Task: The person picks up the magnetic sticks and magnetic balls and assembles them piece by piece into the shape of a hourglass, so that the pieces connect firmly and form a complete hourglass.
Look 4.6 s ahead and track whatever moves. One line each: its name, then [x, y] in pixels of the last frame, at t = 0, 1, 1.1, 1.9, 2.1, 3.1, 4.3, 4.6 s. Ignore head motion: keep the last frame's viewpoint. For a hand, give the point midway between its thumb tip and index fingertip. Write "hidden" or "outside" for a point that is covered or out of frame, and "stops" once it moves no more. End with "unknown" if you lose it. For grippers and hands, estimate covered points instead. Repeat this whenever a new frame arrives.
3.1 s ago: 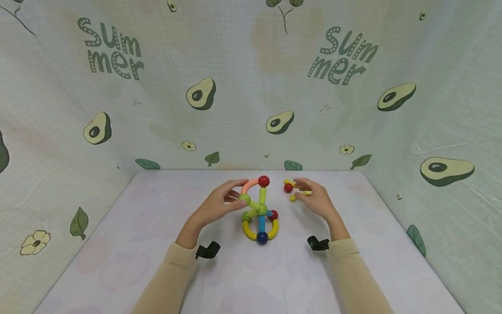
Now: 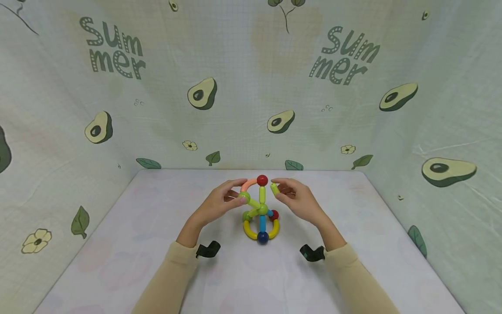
light green straight magnetic stick: [275, 189] [265, 198] stops
right hand: [276, 191] [266, 198] [265, 199] [264, 200] [264, 199] [264, 199] [289, 189] [286, 190]

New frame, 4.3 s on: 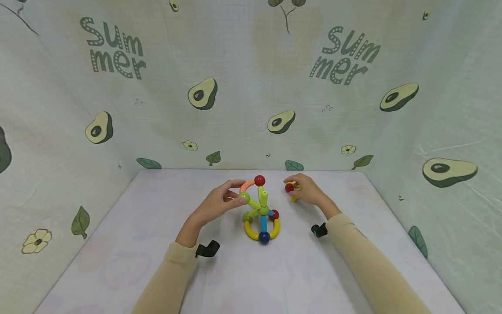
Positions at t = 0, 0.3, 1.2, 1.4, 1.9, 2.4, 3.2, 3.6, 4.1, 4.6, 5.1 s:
red magnetic ball: [289, 188] [287, 188] [283, 183] [280, 182] [275, 185] [270, 185] [264, 187] stops
right hand: [289, 189] [287, 191] [285, 184] [283, 183] [278, 187] [273, 188] [266, 190] [267, 190] [285, 188] [295, 196] [297, 200]

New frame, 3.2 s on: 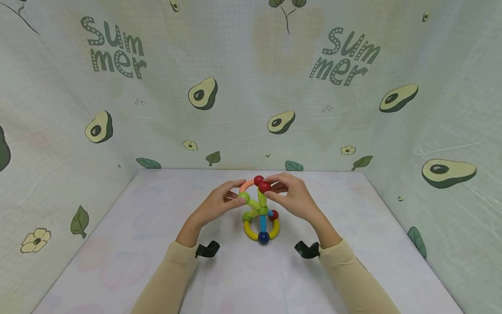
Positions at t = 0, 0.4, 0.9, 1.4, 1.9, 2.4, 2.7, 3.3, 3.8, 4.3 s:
yellow curved magnetic stick: [295, 198] [295, 198] [295, 198] [295, 198] [298, 197] [298, 200] [298, 201] [279, 176] [270, 167] [272, 170]
right hand: [266, 191] [267, 191] [284, 188] [295, 197] [297, 201] [299, 203] [299, 203] [279, 174] [269, 165] [269, 167]

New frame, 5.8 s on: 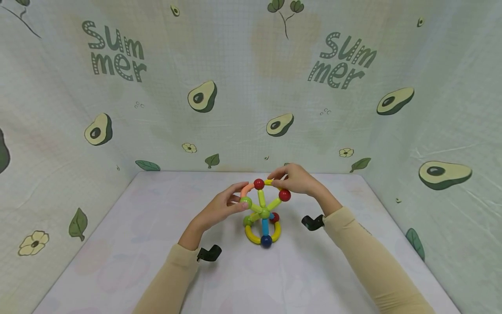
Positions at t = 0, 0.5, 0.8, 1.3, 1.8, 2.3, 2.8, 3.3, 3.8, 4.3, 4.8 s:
red magnetic ball: [285, 195] [285, 195] [284, 195] [285, 194] [281, 189] [278, 187] [276, 186] stops
yellow curved magnetic stick: [274, 183] [274, 183] [274, 183] [273, 183] [267, 182] [264, 181] [261, 181] stops
right hand: [272, 184] [274, 184] [279, 188] [282, 188] [281, 188] [280, 186] [278, 185] [276, 186] [279, 186] [297, 186] [297, 190]

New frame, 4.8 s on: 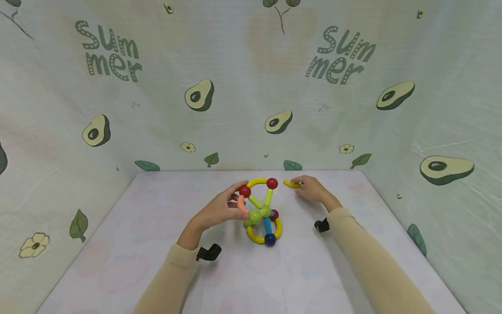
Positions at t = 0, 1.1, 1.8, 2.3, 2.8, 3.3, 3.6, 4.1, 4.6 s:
yellow curved magnetic stick: [293, 185] [291, 191] [291, 187] [292, 191] [286, 193] [285, 195] [285, 196] [284, 198] [285, 201]
right hand: [296, 187] [294, 192] [293, 188] [293, 189] [288, 190] [282, 188] stops

